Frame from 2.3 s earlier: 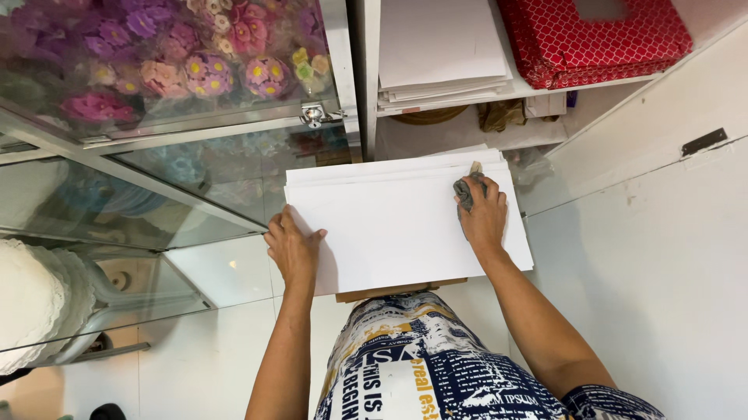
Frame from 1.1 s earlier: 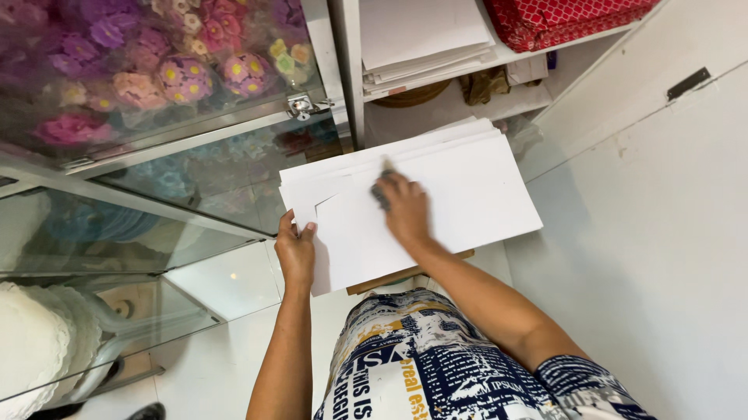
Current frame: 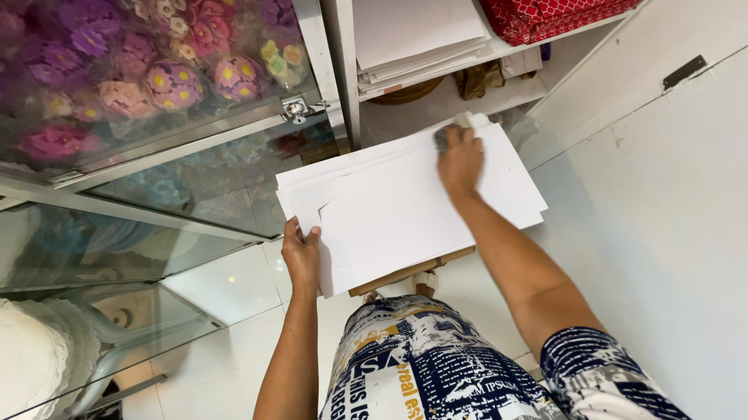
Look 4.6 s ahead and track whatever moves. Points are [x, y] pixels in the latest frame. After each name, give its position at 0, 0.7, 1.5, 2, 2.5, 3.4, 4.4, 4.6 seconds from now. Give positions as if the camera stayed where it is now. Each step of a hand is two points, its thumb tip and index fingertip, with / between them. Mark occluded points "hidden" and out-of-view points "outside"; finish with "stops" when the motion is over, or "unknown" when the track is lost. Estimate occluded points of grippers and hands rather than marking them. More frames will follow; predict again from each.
gray cleaning cloth: [450, 134] [317, 204] [521, 170] [516, 209] [415, 228] [491, 172] [324, 217] [368, 173]
white cardboard sheet with slits: [415, 211] [419, 205] [409, 210] [409, 210] [408, 208] [405, 197] [411, 198] [411, 196]
right hand: [444, 154]/[450, 134] [331, 225]/[310, 201] [516, 188]/[520, 164] [507, 229]/[512, 208] [416, 255]/[399, 232] [488, 187]/[485, 163] [339, 242]/[318, 217] [378, 198]/[360, 173]

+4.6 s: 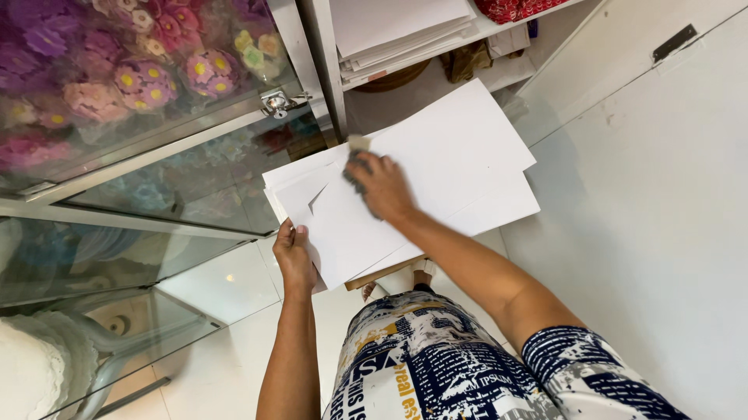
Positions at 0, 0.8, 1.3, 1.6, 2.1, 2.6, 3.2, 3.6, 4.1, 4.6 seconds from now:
gray cleaning cloth: [356, 166] [516, 181] [458, 202] [356, 236] [430, 140] [416, 128] [301, 198] [314, 239] [380, 235] [507, 164]
right hand: [368, 190]/[348, 166] [516, 190]/[521, 165] [458, 233]/[447, 206] [373, 258]/[346, 245] [434, 160]/[425, 134] [415, 151]/[411, 126] [315, 217]/[293, 193] [330, 262]/[306, 239] [400, 259]/[369, 244] [510, 172]/[506, 147]

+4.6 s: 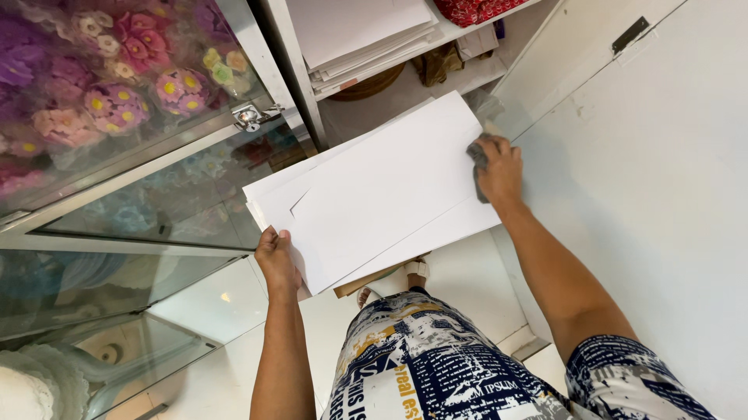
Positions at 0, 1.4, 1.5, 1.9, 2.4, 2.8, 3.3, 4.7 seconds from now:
gray cleaning cloth: [479, 160] [369, 145] [390, 131] [438, 112] [313, 166] [274, 220] [318, 250] [549, 159]
white cardboard sheet with slits: [379, 194] [379, 193] [380, 192] [377, 193] [382, 192] [386, 189] [380, 191] [391, 179]
left hand: [281, 234]/[281, 227] [297, 242]/[278, 227] [296, 243]/[278, 228] [294, 243]/[284, 234] [294, 244]/[285, 235] [292, 247]/[286, 241] [292, 243]/[283, 233] [288, 237]/[282, 230]
right hand: [483, 168]/[477, 143] [379, 164]/[361, 142] [398, 150]/[383, 126] [436, 132]/[434, 109] [323, 188]/[306, 172] [294, 238]/[264, 223] [342, 270]/[311, 261] [542, 140]/[546, 133]

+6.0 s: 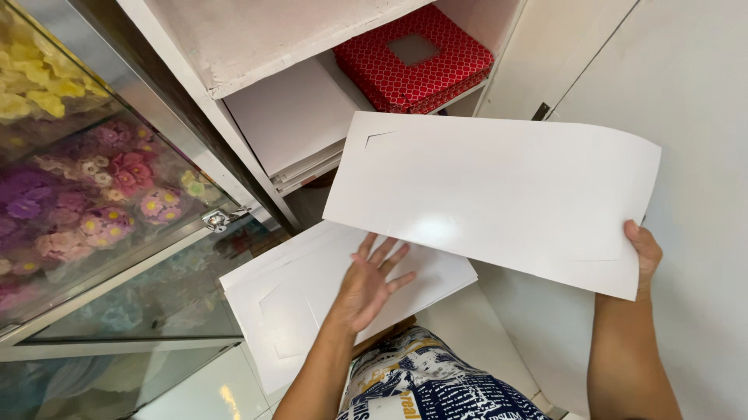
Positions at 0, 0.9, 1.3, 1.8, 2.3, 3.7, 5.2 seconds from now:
gray cleaning cloth: hidden hidden [432, 223] [423, 214] [422, 197] [368, 166] [407, 238]
white cardboard sheet with slits: [491, 196] [409, 145] [361, 133] [340, 129] [312, 126] [304, 132] [304, 132]
white cardboard sheet with slits: [345, 297] [345, 297] [345, 297] [345, 297] [345, 297] [345, 297] [325, 305]
left hand: [352, 247]/[371, 231] [342, 161]/[338, 155] [383, 199]/[374, 190] [348, 208]/[344, 201] [300, 189]/[297, 184] [284, 212]/[280, 208] [253, 322]/[248, 319]
right hand: [628, 223]/[602, 194] [502, 175]/[499, 165] [420, 171]/[424, 171] [399, 188]/[399, 174] [400, 173]/[391, 178] [350, 141]/[358, 145] [409, 250]/[400, 231]

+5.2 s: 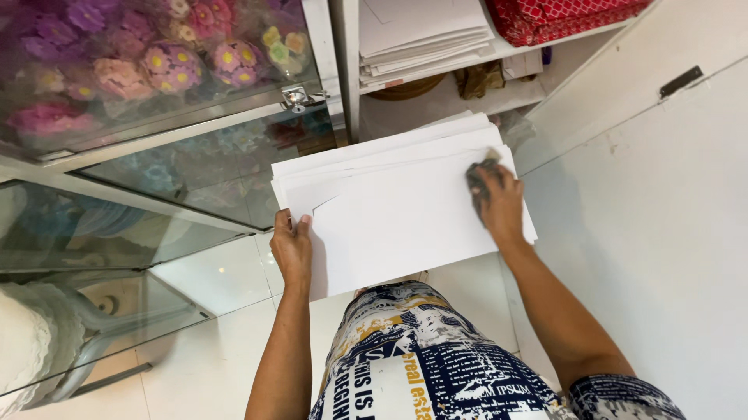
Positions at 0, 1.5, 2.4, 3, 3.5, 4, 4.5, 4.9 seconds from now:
gray cleaning cloth: [482, 178] [498, 178] [382, 191] [409, 156] [455, 138] [317, 181] [394, 169] [475, 161]
white cardboard sheet with slits: [407, 224] [423, 218] [404, 213] [415, 209] [408, 208] stops
left hand: [303, 219]/[298, 214] [326, 227]/[328, 228] [316, 221]/[312, 218] [322, 217]/[317, 214] [322, 212]/[315, 207] [320, 212]/[313, 205] [319, 212]/[313, 204] [317, 206]/[312, 202]
right hand: [478, 191]/[477, 169] [491, 186]/[503, 163] [387, 217]/[374, 187] [416, 182]/[399, 155] [452, 159]/[452, 135] [322, 202]/[308, 177] [404, 194]/[385, 168] [472, 183]/[474, 156]

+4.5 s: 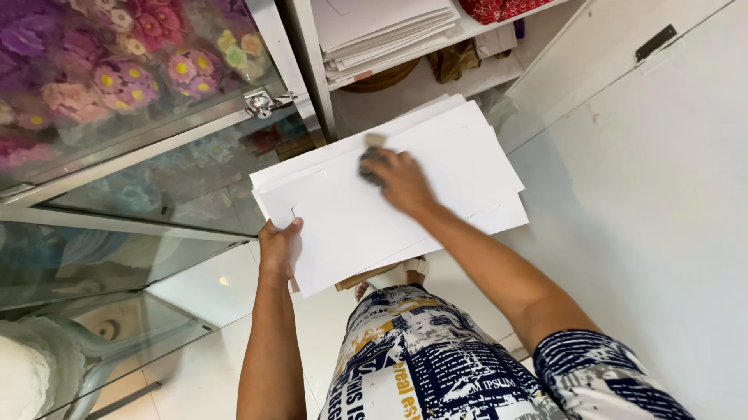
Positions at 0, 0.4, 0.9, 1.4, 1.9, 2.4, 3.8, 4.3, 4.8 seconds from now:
gray cleaning cloth: [373, 162] [456, 145] [309, 246] [404, 223] [467, 194] [372, 214] [291, 185] [301, 187] [440, 139]
right hand: [386, 187]/[364, 163] [455, 168]/[453, 140] [333, 270]/[299, 254] [427, 245]/[391, 229] [472, 221]/[458, 193] [393, 239]/[362, 222] [308, 204]/[282, 185] [323, 209]/[291, 189] [445, 154]/[435, 127]

